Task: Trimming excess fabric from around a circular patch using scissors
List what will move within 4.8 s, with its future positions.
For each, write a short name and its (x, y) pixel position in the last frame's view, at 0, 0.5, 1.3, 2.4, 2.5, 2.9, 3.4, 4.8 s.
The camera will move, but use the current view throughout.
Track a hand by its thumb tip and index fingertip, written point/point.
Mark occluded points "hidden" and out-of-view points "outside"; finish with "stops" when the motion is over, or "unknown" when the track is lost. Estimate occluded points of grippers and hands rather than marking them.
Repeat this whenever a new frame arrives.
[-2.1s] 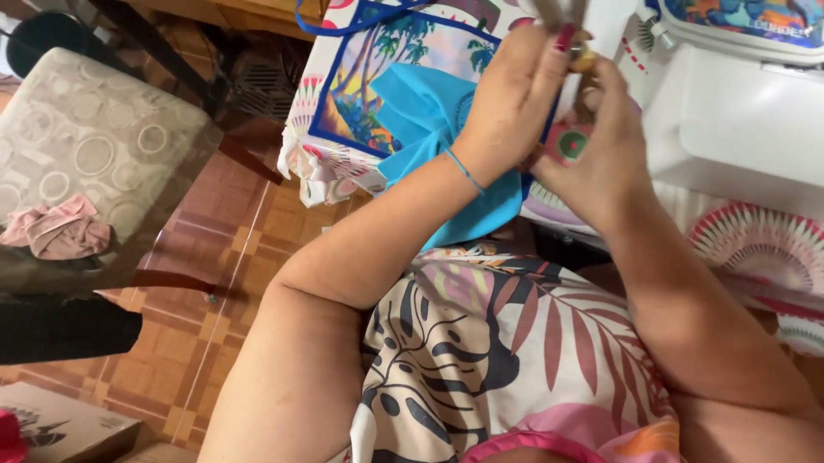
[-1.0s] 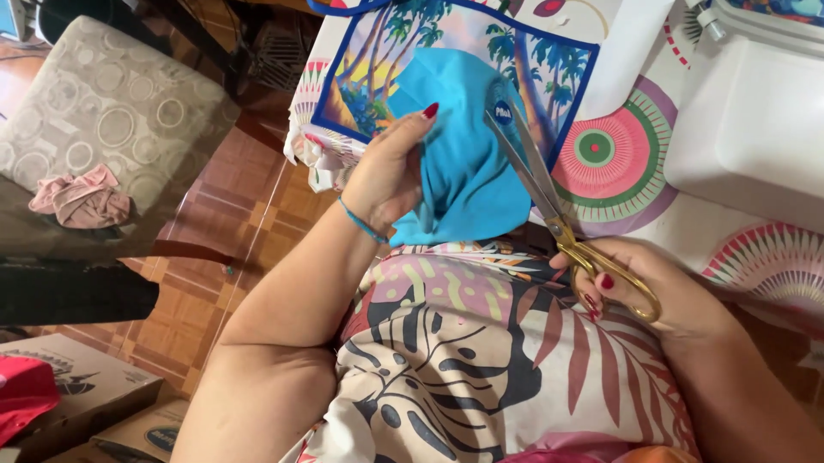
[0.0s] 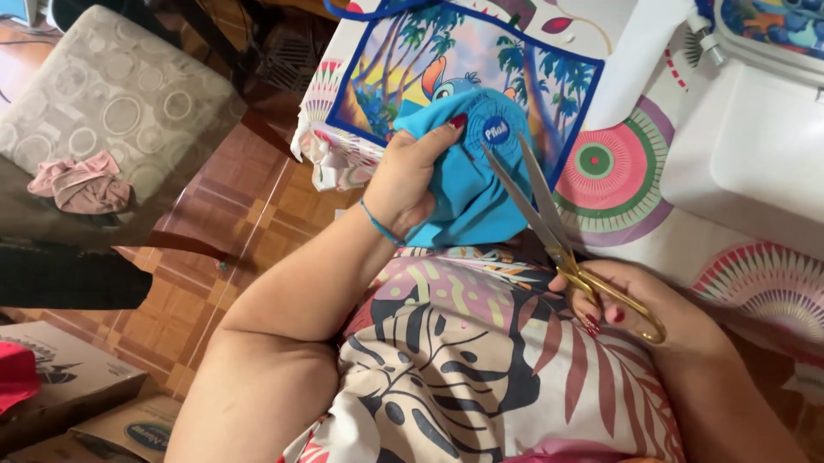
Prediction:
turquoise fabric with round logo: (474, 167) (475, 168) (472, 167) (489, 169) (493, 176) (495, 186) (495, 180) (484, 188)
gold-handled scissors: (564, 260) (556, 250) (561, 254) (600, 221) (588, 218) (581, 209) (581, 207) (570, 251)
left hand: (457, 126)/(473, 124) (454, 128)/(468, 111) (448, 123)/(463, 107) (482, 160)/(495, 136) (484, 161)/(496, 136) (487, 164)/(499, 139) (491, 160)/(501, 132) (480, 165)/(493, 152)
right hand: (594, 320)/(552, 288) (603, 293)/(549, 288) (610, 298)/(554, 288) (573, 299)/(610, 227) (567, 301)/(610, 229) (564, 286)/(608, 226) (568, 266)/(609, 232) (646, 299)/(564, 297)

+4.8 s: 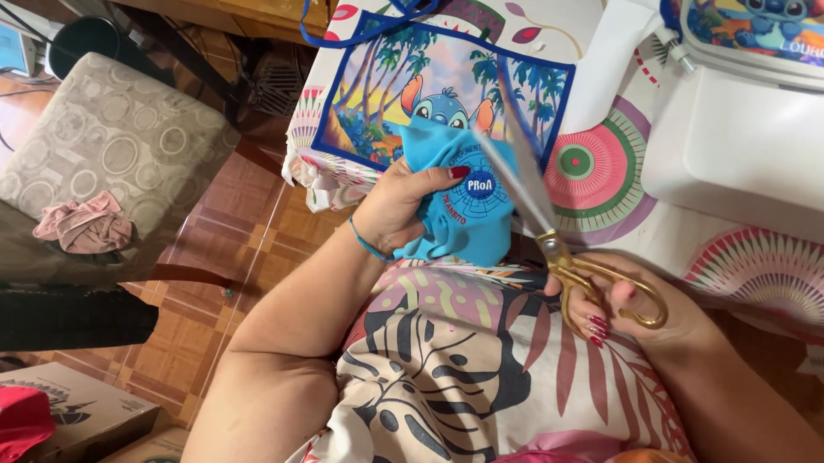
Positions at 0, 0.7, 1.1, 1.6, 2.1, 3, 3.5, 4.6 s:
gold-handled scissors: (551, 247) (595, 238) (594, 233) (598, 235) (586, 223) (589, 221) (609, 215) (620, 227)
left hand: (458, 170)/(470, 157) (440, 153)/(458, 147) (446, 159)/(460, 157) (445, 163)/(457, 163) (444, 149)/(465, 160) (444, 145)/(466, 161) (434, 138)/(461, 148) (426, 136)/(456, 145)
right hand: (625, 288)/(552, 293) (591, 296)/(630, 241) (590, 297)/(625, 235) (590, 297)/(627, 235) (589, 277)/(626, 219) (593, 271)/(633, 225) (609, 280)/(624, 229) (621, 291)/(631, 251)

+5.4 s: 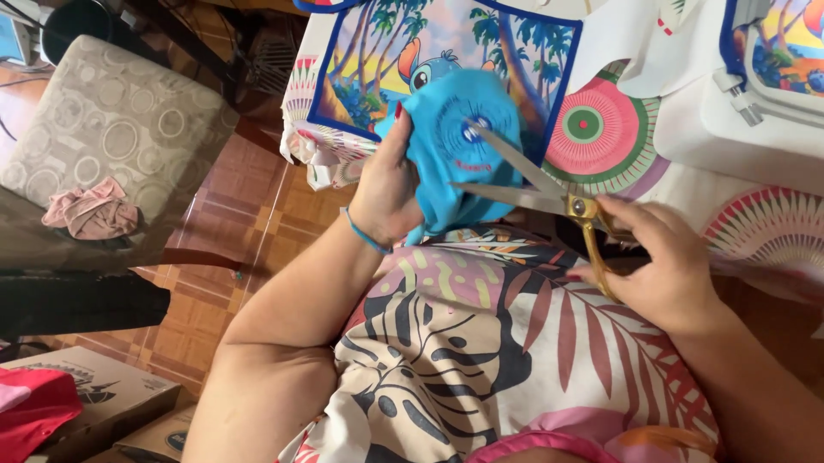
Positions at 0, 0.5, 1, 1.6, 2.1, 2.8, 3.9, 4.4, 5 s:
turquoise fabric with round logo: (461, 148) (453, 203) (441, 172) (438, 170) (433, 174) (457, 179) (467, 179) (441, 208) (425, 205)
gold-handled scissors: (578, 206) (622, 227) (586, 254) (579, 252) (575, 257) (579, 203) (604, 161) (597, 146) (510, 204)
left hand: (407, 116)/(464, 105) (457, 221)/(468, 200) (439, 140)/(454, 135) (433, 139)/(449, 132) (438, 145)/(454, 144) (451, 169)/(465, 144) (464, 176)/(480, 152) (435, 225)/(457, 173) (360, 200)/(360, 149)
right hand: (576, 277)/(606, 201) (655, 309)/(632, 269) (641, 299)/(603, 267) (633, 302)/(592, 266) (622, 296)/(587, 268) (571, 277)/(607, 199) (592, 227)/(618, 176) (611, 199)/(611, 155) (526, 178)/(523, 172)

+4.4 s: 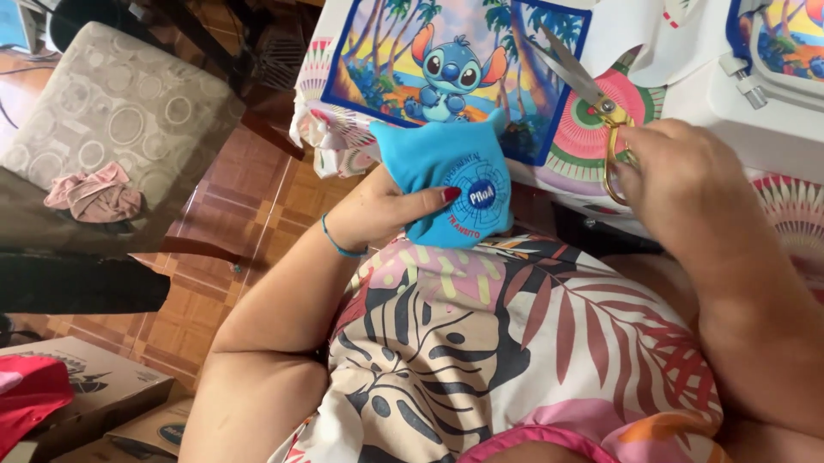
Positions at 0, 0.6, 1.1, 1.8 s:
turquoise fabric with round logo: (453, 180) (437, 179) (364, 243) (196, 186)
gold-handled scissors: (610, 111) (535, 144) (535, 144) hidden
left hand: (448, 195)/(469, 148) (374, 171)/(376, 120) (297, 187)/(304, 203) (143, 158)/(121, 162)
right hand: (618, 178)/(619, 134) (536, 155)/(534, 147) (439, 339)/(438, 343) (481, 230)/(455, 221)

